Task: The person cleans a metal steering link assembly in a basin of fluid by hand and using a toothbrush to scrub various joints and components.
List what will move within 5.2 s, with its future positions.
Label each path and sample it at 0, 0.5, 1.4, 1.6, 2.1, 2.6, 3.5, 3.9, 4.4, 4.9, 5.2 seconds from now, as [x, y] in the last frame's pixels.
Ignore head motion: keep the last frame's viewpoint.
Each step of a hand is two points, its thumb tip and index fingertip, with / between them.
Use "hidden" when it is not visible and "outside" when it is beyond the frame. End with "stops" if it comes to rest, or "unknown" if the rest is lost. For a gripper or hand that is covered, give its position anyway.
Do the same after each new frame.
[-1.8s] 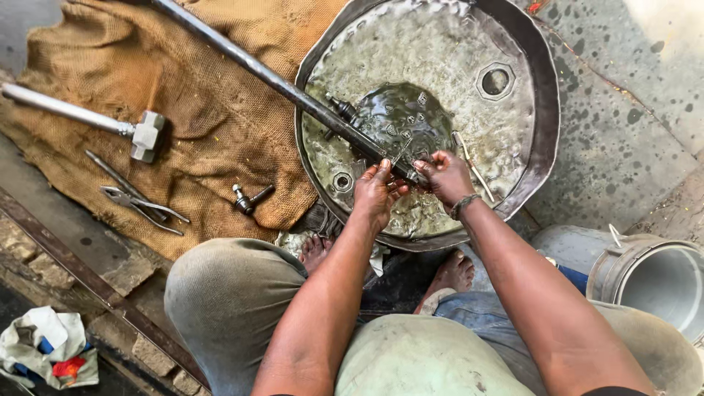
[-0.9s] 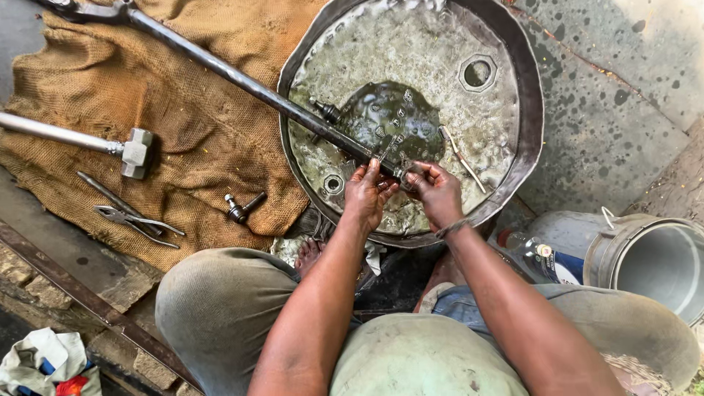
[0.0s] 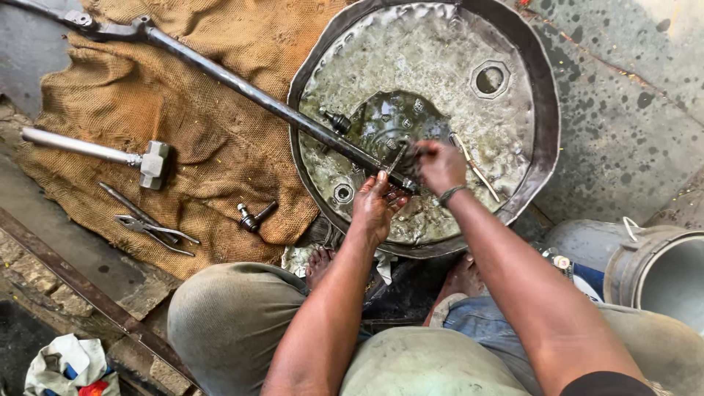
long metal steering link assembly: [231, 80] [232, 80] [220, 71] [228, 72] [236, 83] [234, 99] [240, 105] [236, 96] [231, 91] [287, 93] [318, 97]
left hand: [383, 174]/[388, 173] [385, 174]/[390, 173] [368, 185]/[374, 181] [363, 182]/[368, 178] [350, 179]/[367, 178] [359, 177]/[376, 182] [359, 178]/[373, 181] [358, 175]/[374, 179] [331, 180]/[368, 164] [302, 157]/[330, 147] [324, 149]/[346, 141]
right hand: [423, 158]/[410, 147] [393, 150]/[391, 141] [371, 168]/[375, 153] [335, 132]/[337, 127] [380, 173]/[378, 170] [372, 202]/[368, 190] [427, 170]/[427, 159] [379, 175]/[389, 172] [344, 180]/[354, 159] [444, 191]/[445, 156] [491, 192]/[498, 176]

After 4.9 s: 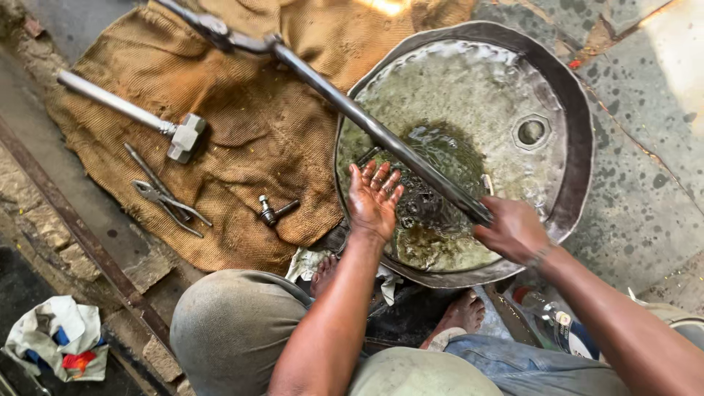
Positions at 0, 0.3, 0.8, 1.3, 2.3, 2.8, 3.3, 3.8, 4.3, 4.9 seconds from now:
long metal steering link assembly: [341, 101] [370, 111] [392, 131] [391, 136] [380, 132] [382, 136] [382, 136] [385, 136] [388, 137] [384, 130]
left hand: [348, 167]/[374, 162] [373, 164]/[390, 161] [389, 201]/[364, 173] [393, 209]/[373, 177] [389, 204]/[367, 177] [388, 212]/[367, 183] [390, 206]/[370, 183] [393, 204]/[371, 185] [392, 211]/[371, 186] [392, 212]/[370, 187]
right hand: [478, 232]/[484, 197] [524, 243]/[533, 229] [518, 211]/[515, 208] [519, 222]/[522, 193] [433, 159]/[416, 124] [460, 223]/[437, 198] [477, 220]/[458, 205] [405, 162]/[419, 128] [563, 267]/[559, 232] [591, 237]/[585, 231]

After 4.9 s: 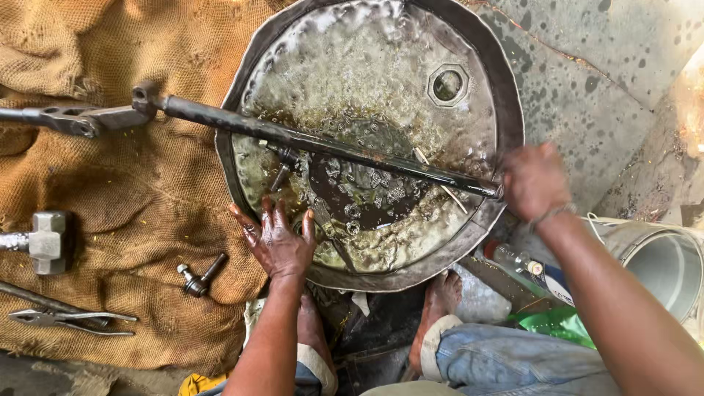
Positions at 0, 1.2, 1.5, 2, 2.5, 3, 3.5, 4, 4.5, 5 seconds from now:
long metal steering link assembly: [264, 131] [271, 134] [271, 134] [264, 135] [319, 129] [329, 130] [317, 129] [310, 122] [325, 127] [326, 136]
left hand: [311, 219]/[278, 199] [308, 216]/[277, 198] [308, 217]/[279, 200] [295, 214]/[264, 198] [293, 212]/[249, 195] [297, 214]/[257, 197] [294, 213]/[259, 196] [297, 214]/[262, 197] stops
right hand: [515, 176]/[507, 169] [359, 210]/[351, 189] [352, 202]/[343, 197] [348, 155]/[339, 145] [388, 156]/[375, 127] [289, 121]/[275, 96] [293, 130]/[307, 107] [289, 142]/[280, 109] [225, 103]/[240, 96] [372, 171]/[371, 131]

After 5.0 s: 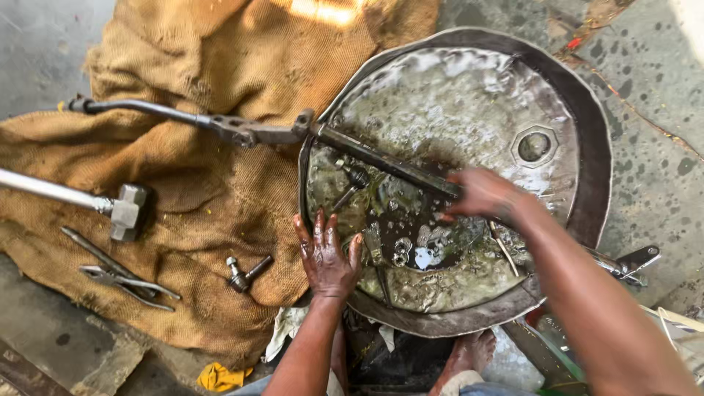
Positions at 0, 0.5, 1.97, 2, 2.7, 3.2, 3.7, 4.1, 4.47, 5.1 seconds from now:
right hand: [441, 216]/[447, 174] [474, 215]/[472, 190] [374, 175]/[380, 153] [386, 183]/[392, 162] [333, 164]/[338, 128] [338, 121]/[338, 112] [330, 125]/[329, 125] [421, 179]/[415, 164] [324, 125]/[323, 115] [337, 124]/[344, 133]

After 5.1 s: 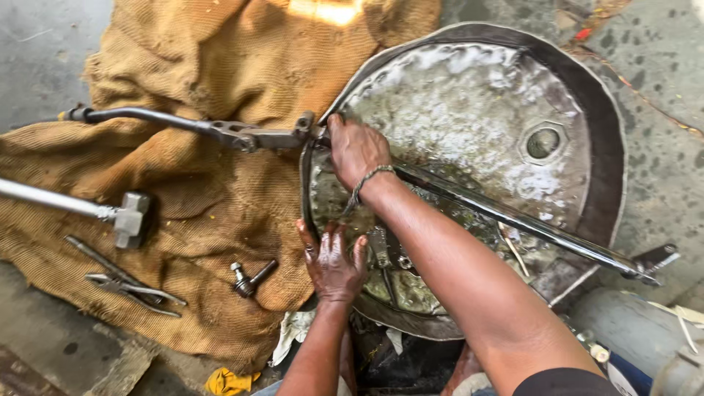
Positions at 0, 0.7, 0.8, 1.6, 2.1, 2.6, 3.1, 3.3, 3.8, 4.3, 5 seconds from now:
long metal steering link assembly: [407, 173] [399, 169] [403, 170] [424, 170] [445, 169] [470, 184] [442, 169] [436, 166] [425, 215] [471, 230] [533, 232]
left hand: [363, 238]/[341, 224] [357, 236]/[337, 223] [357, 236]/[336, 221] [356, 225]/[332, 201] [383, 220]/[367, 214] [355, 307]/[339, 251] [309, 230]/[313, 192] [271, 242]/[275, 205] [197, 227]/[224, 210] [184, 188]/[210, 173] outside
right hand: [338, 125]/[345, 134] [489, 211]/[485, 192] [507, 228]/[511, 208] [611, 277]/[615, 266] [575, 246]/[577, 241] [611, 264]/[618, 268] [499, 214]/[514, 201] [454, 201]/[472, 163] [481, 246]/[474, 224] [580, 307]/[580, 287] [628, 234]/[626, 220]

